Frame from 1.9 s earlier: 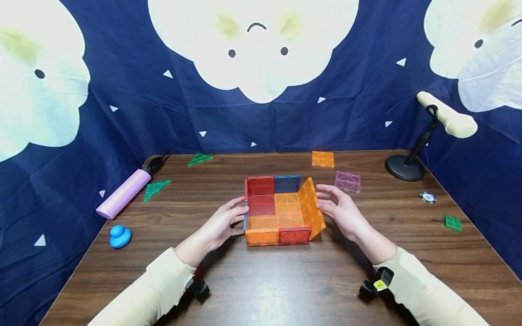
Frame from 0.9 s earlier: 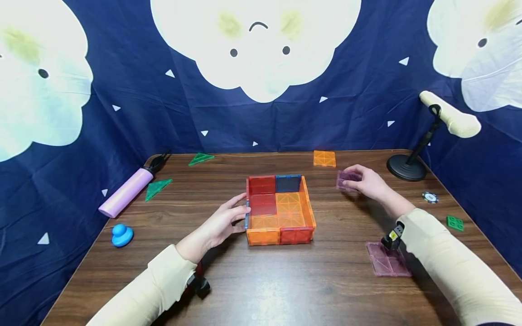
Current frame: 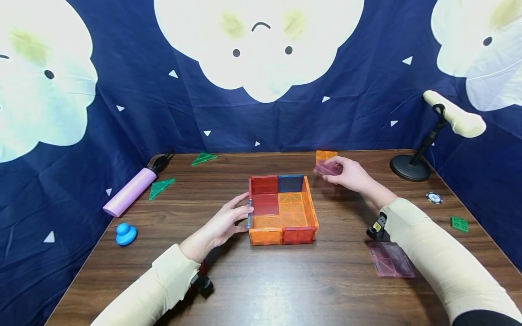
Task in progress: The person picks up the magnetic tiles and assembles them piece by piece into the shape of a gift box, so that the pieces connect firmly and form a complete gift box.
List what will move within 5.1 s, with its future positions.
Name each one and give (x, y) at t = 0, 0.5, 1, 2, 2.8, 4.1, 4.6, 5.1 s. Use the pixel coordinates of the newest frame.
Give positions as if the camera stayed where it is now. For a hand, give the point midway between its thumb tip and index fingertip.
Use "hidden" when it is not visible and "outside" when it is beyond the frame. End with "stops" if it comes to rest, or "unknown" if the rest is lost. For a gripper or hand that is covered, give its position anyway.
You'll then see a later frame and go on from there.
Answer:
purple square magnetic tile: (328, 168) (274, 175) (263, 186) stops
orange square magnetic tile: (327, 157) (327, 157) (327, 157) (326, 160) (327, 180) (292, 183) stops
left hand: (243, 201) (243, 201) (243, 201) (245, 185) stops
right hand: (318, 171) (265, 178) (252, 189) (317, 168) (320, 182) (285, 186) (291, 185) (356, 217)

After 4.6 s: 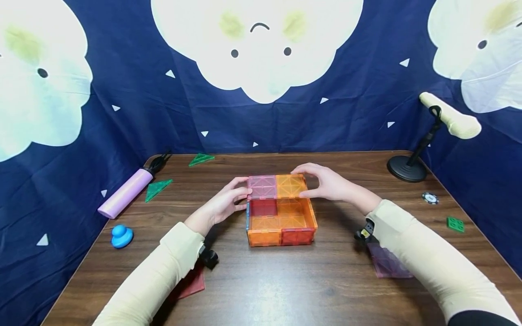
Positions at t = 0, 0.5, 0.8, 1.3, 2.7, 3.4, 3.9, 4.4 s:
purple square magnetic tile: (388, 263) (388, 263) (392, 259) (366, 233) (287, 214) (262, 218) (259, 219) (263, 213)
left hand: (244, 185) (244, 184) (245, 185) (244, 184) (245, 184) (244, 185) (243, 184) (211, 218)
right hand: (290, 186) (354, 218) (368, 234) (350, 217) (276, 219) (252, 223) (249, 223) (264, 203)

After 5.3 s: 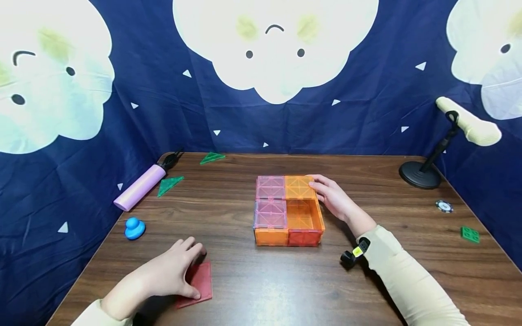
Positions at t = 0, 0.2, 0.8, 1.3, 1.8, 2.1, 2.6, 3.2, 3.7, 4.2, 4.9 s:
multicolored magnetic tile box: (288, 214) (288, 214) (288, 214) (288, 214) (288, 214) (288, 214) (288, 213) (294, 208) (295, 209) (301, 207) (302, 205)
purple square magnetic tile: (271, 187) (271, 187) (271, 187) (271, 187) (271, 187) (271, 187) (271, 186) (275, 197) (277, 203) (285, 204) (285, 204)
orange square magnetic tile: (299, 187) (299, 187) (299, 187) (299, 187) (299, 187) (299, 187) (300, 186) (289, 178) stops
purple square magnetic tile: (271, 214) (271, 214) (271, 214) (271, 214) (271, 214) (271, 214) (273, 211) (300, 212) (307, 214) (317, 208) (317, 206)
red square magnetic tile: (196, 283) (198, 283) (225, 222) (304, 214) (304, 214) (304, 214) (303, 212) (315, 191) (315, 190) (315, 184) (314, 182)
left hand: (195, 282) (194, 285) (224, 221) (303, 218) (301, 213) (261, 178) (253, 183) (250, 203) (256, 196) (266, 204) (177, 181)
right hand: (301, 181) (300, 181) (300, 180) (301, 180) (303, 179) (307, 187) (309, 210) (326, 192) (323, 207) (319, 206) (317, 205)

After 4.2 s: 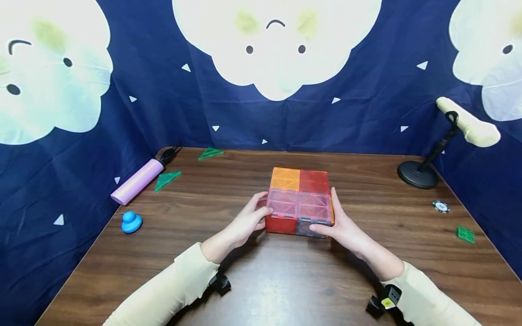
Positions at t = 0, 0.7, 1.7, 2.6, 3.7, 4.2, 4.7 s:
green triangular magnetic tile: (166, 179) (159, 179) (203, 192) (242, 179) (288, 184) stops
left hand: (264, 202) (175, 176) (190, 193) (228, 178) (275, 183) (227, 154) (208, 160)

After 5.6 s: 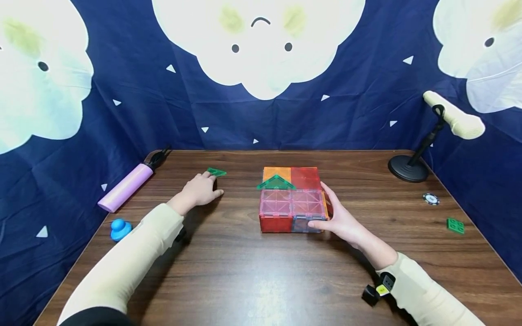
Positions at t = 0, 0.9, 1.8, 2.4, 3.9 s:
green triangular magnetic tile: (215, 172) (219, 184) (251, 164) (304, 171) (306, 184)
left hand: (211, 184) (206, 184) (238, 163) (291, 168) (254, 186)

